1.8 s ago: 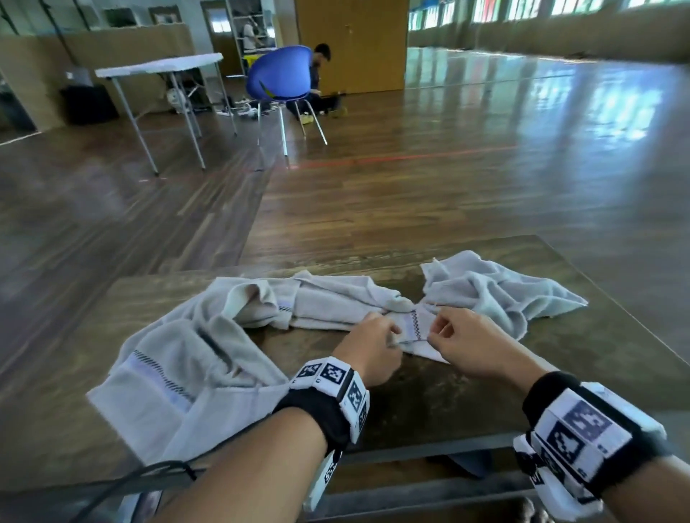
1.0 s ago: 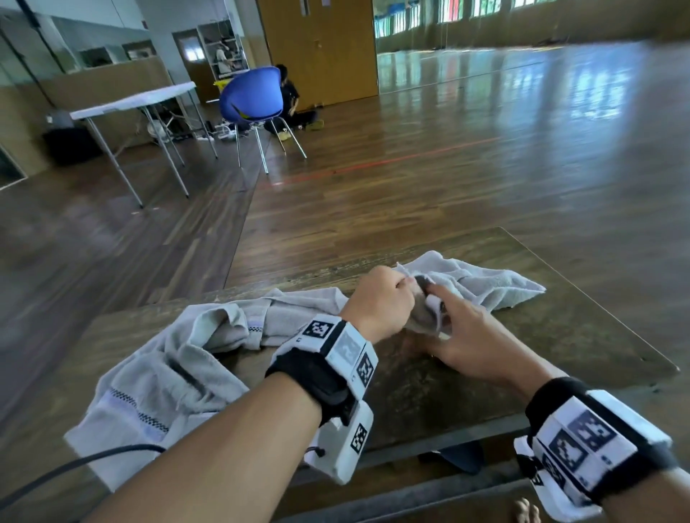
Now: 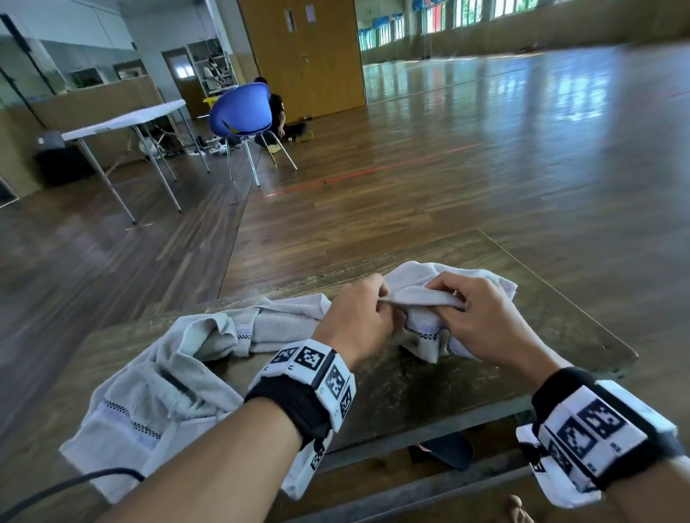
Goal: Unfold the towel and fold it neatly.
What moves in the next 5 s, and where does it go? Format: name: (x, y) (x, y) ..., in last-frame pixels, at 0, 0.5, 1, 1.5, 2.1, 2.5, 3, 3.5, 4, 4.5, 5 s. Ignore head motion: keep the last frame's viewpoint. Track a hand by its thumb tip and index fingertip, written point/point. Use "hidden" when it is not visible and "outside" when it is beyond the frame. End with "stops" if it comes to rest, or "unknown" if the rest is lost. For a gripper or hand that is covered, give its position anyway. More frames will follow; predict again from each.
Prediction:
light grey towel with checkered stripe: (429, 302) (410, 296) (402, 285) (413, 329) (429, 338) (411, 341) (338, 217) (334, 221) (356, 234) (351, 221) (376, 265)
left hand: (387, 298)/(389, 300) (334, 252)/(338, 267) (348, 242)/(338, 278) (350, 318)/(340, 331) (399, 315)/(382, 337) (395, 302)/(377, 315) (287, 197)/(292, 211) (285, 202)/(291, 207) (315, 219)/(311, 235) (303, 193)/(307, 202) (329, 285)/(325, 295)
right hand: (436, 307)/(423, 306) (476, 291)/(475, 302) (481, 274)/(455, 249) (463, 298)/(468, 316) (459, 322)/(464, 339) (425, 300)/(420, 310) (389, 181)/(386, 182) (380, 185)/(371, 185) (401, 203)/(408, 214) (400, 187)/(402, 194) (436, 262)/(437, 268)

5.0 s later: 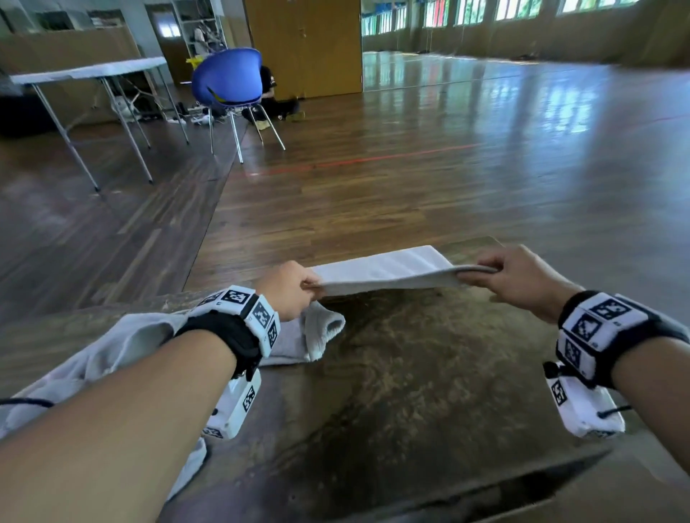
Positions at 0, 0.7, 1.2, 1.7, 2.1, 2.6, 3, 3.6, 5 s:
light grey towel with checkered stripe: (383, 271) (463, 361) (463, 439) (447, 376) (431, 370) (437, 363) (438, 382) (504, 405) (519, 398)
left hand: (322, 290)/(316, 302) (355, 322)/(334, 349) (382, 459)/(347, 483) (358, 280)/(345, 289) (359, 281)/(351, 285) (361, 289)/(352, 290) (305, 360)/(304, 350) (525, 310)/(503, 317) (529, 318)/(507, 314)
right hand: (456, 274)/(458, 281) (628, 322)/(586, 314) (646, 474)/(621, 483) (517, 277)/(529, 288) (474, 285)/(485, 287) (480, 282)/(492, 285) (517, 332)/(511, 321) (515, 325)/(515, 313) (518, 310)/(518, 305)

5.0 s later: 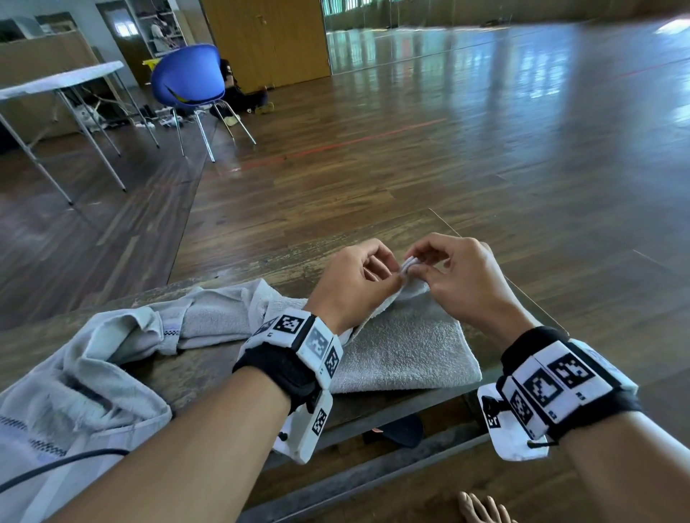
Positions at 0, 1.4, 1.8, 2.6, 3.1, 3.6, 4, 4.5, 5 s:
light grey towel with checkered stripe: (410, 340) (365, 332) (359, 313) (355, 331) (380, 349) (383, 348) (372, 351) (370, 339) (364, 300)
left hand: (412, 275)/(397, 274) (278, 300)/(292, 304) (255, 268)/(258, 270) (244, 338)/(248, 348) (283, 323)/(279, 332) (299, 315)/(297, 325) (286, 328)/(282, 336) (281, 303)/(280, 301) (276, 325)/(279, 315)
right hand: (410, 270)/(407, 265) (450, 262)/(453, 259) (464, 228)/(471, 223) (500, 316)/(500, 316) (472, 293)/(475, 297) (459, 304)/(458, 303) (442, 304)/(442, 304) (444, 286)/(442, 277) (472, 314)/(463, 300)

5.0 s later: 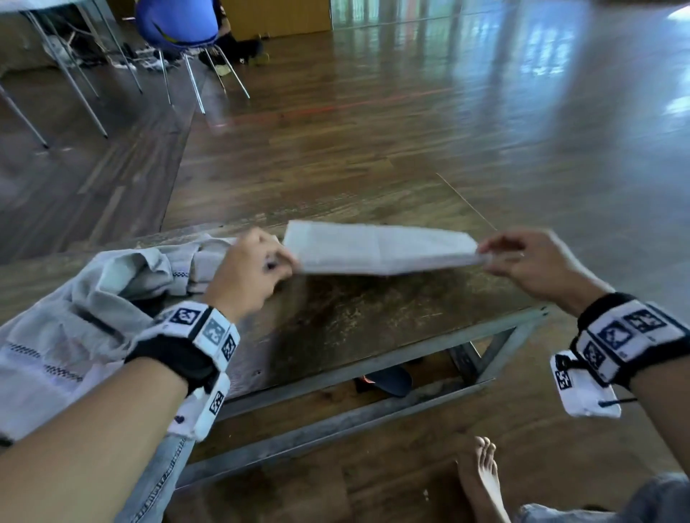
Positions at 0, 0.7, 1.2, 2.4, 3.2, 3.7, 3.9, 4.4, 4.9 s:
light grey towel with checkered stripe: (379, 249) (384, 272) (386, 273) (378, 304) (370, 302) (372, 305) (375, 303) (371, 301) (379, 288)
left hand: (292, 268)/(296, 260) (293, 275)/(281, 294) (297, 285)/(283, 271) (366, 292)/(357, 263) (338, 299)/(308, 269) (325, 301)/(303, 312) (323, 306)/(317, 323) (307, 345)/(342, 317) (339, 289)/(339, 313)
right hand: (480, 269)/(475, 254) (475, 263)/(482, 261) (479, 271)/(482, 273) (384, 304)/(398, 260) (399, 289)/(416, 260) (396, 298)/(392, 295) (403, 312)/(386, 299) (416, 367)/(390, 318) (416, 288)/(420, 314)

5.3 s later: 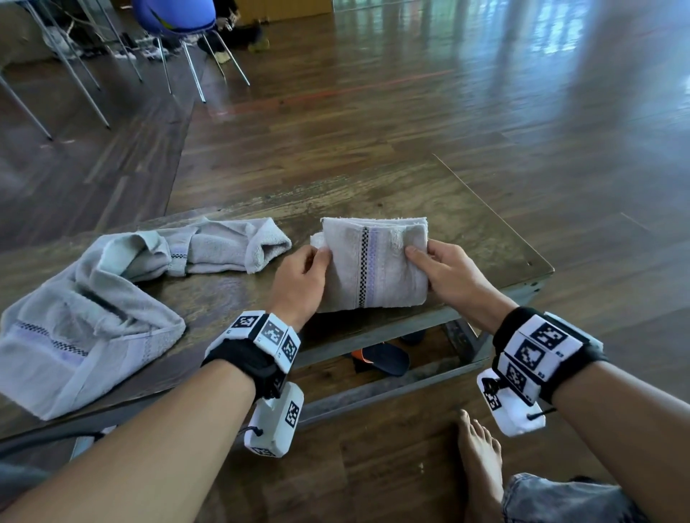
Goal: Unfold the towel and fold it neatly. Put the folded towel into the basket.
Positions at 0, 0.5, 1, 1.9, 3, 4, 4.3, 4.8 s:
light grey towel with checkered stripe: (372, 264) (361, 274) (370, 279) (362, 283) (364, 297) (352, 282) (253, 271) outside
left hand: (327, 243)/(331, 268) (333, 250)/(325, 269) (335, 246)/(321, 271) (349, 262)/(346, 257) (341, 271)/(335, 245) (326, 244)/(316, 247) (192, 232)/(187, 232) outside
right hand: (406, 246)/(404, 266) (383, 236)/(399, 257) (397, 240)/(405, 257) (377, 260)/(400, 275) (371, 272)/(386, 241) (359, 255)/(405, 245) (250, 237)/(309, 229) outside

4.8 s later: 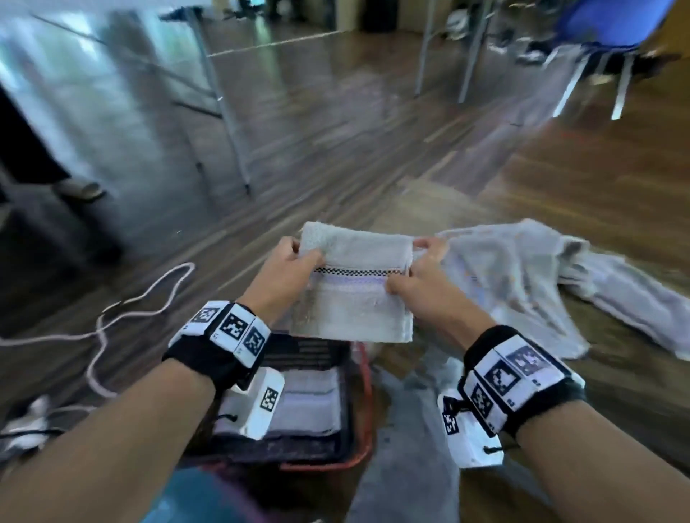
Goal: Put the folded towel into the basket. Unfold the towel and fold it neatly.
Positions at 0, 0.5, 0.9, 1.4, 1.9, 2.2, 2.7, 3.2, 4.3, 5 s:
light grey towel with checkered stripe: (354, 284) (258, 387) (251, 409) (252, 415) (252, 412) (253, 408) (253, 408) hidden hidden hidden
light grey towel with checkered stripe: (534, 275) (534, 275) (534, 275) (534, 275) (534, 275) (534, 275) (534, 275) (538, 279) outside outside
left hand: (321, 250)/(313, 251) (228, 370)/(215, 359) (236, 378)/(234, 385) (241, 380)/(232, 389) (246, 377)/(239, 390) (254, 337)/(248, 349) (385, 254)/(376, 273) (522, 326)/(506, 312) outside/(683, 165) outside
right hand: (391, 281)/(408, 244) (280, 368)/(280, 352) (270, 391)/(265, 378) (264, 389)/(268, 385) (260, 372)/(261, 368) (267, 325)/(263, 331) (407, 258)/(400, 266) (598, 322)/(587, 331) outside outside

